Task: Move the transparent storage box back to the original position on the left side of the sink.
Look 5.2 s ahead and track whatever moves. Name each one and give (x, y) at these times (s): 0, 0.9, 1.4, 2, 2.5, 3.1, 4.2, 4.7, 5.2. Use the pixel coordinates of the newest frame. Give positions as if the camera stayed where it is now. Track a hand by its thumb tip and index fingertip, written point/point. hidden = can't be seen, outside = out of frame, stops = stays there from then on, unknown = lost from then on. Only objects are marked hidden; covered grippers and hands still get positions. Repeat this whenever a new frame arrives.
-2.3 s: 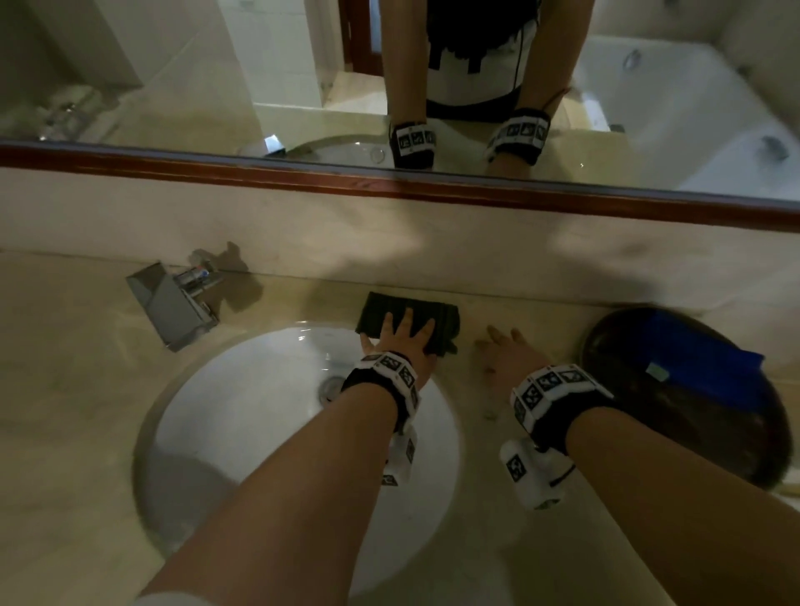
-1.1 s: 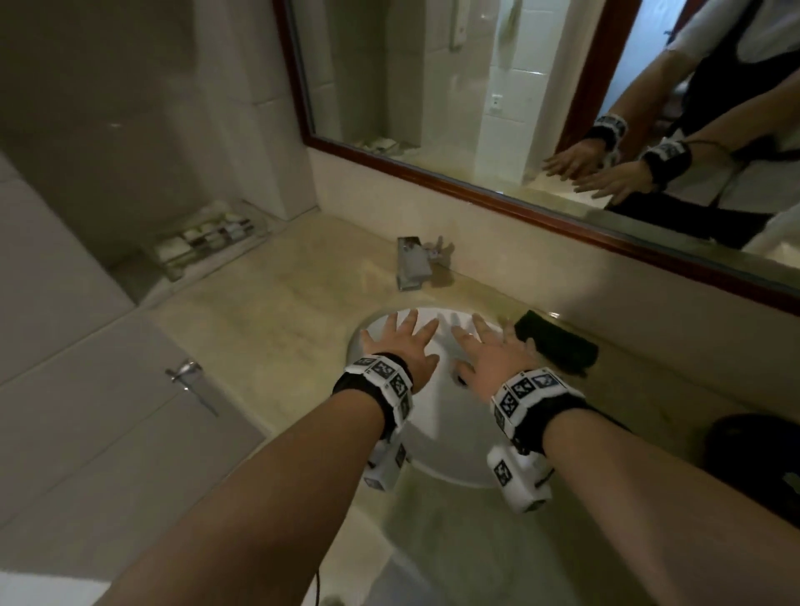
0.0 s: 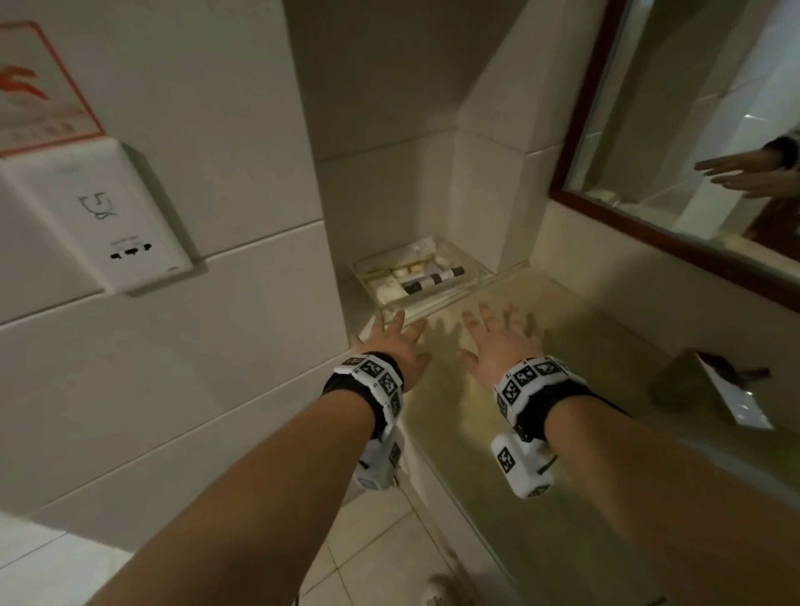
transparent storage box of toiletries: (416, 277) (416, 277) (416, 283) (410, 284) (420, 285) (468, 301) (573, 319) (573, 325) (572, 326)
left hand: (429, 352)/(422, 316) (434, 269)/(422, 245) (400, 270)/(369, 247) (393, 277)/(349, 278) (400, 278)/(365, 278) (443, 294)/(406, 282) (544, 292)/(529, 265) unknown
right hand: (458, 348)/(465, 309) (450, 268)/(457, 245) (437, 262)/(458, 257) (433, 262)/(455, 259) (444, 270)/(469, 273) (504, 301)/(527, 295) (599, 322)/(623, 346) (600, 333)/(617, 352) (601, 341)/(616, 357)

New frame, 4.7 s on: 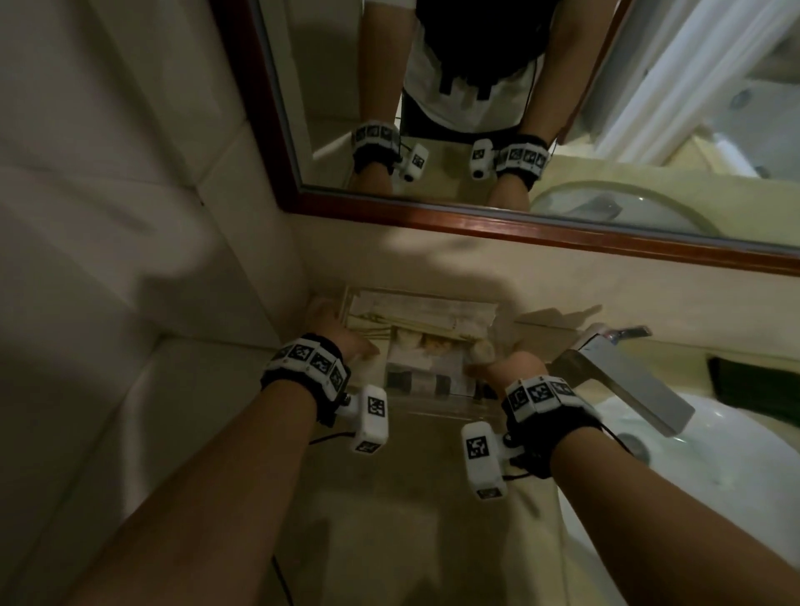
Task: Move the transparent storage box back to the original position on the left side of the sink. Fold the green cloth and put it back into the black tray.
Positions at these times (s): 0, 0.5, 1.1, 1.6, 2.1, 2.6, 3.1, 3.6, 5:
right hand: (468, 367)/(489, 367) (471, 369)/(488, 369) (467, 376)/(499, 323) (607, 422)/(643, 364) outside outside outside outside outside

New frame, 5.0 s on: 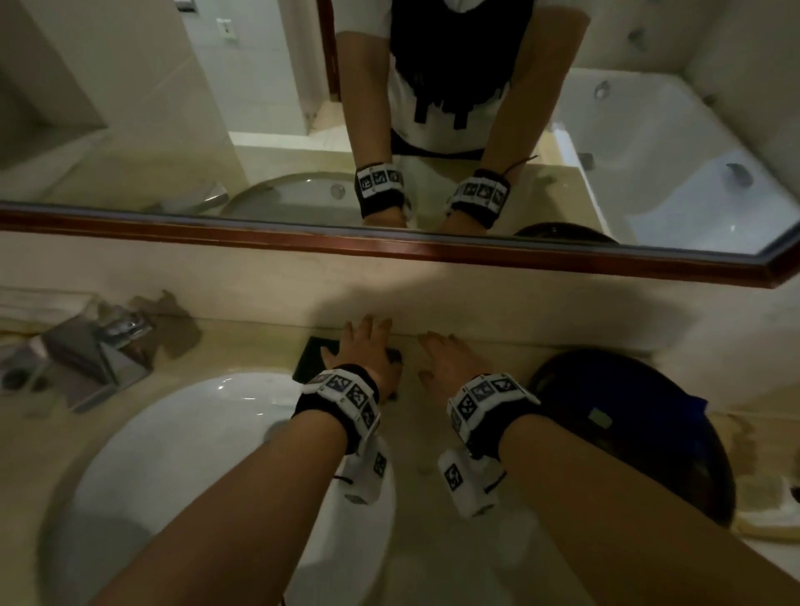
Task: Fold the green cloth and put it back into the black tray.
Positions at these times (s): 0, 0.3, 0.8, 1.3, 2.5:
dark green cloth: (344, 364) (358, 367) (349, 377) (387, 391) (624, 467)
left hand: (398, 361)/(389, 316) (340, 355)/(327, 323) (339, 372)/(327, 347) (354, 385)/(346, 386) (582, 428)/(559, 398)
right hand: (420, 370)/(420, 332) (380, 370)/(382, 348) (367, 379)/(380, 367) (425, 378)/(421, 369) (680, 460)/(671, 447)

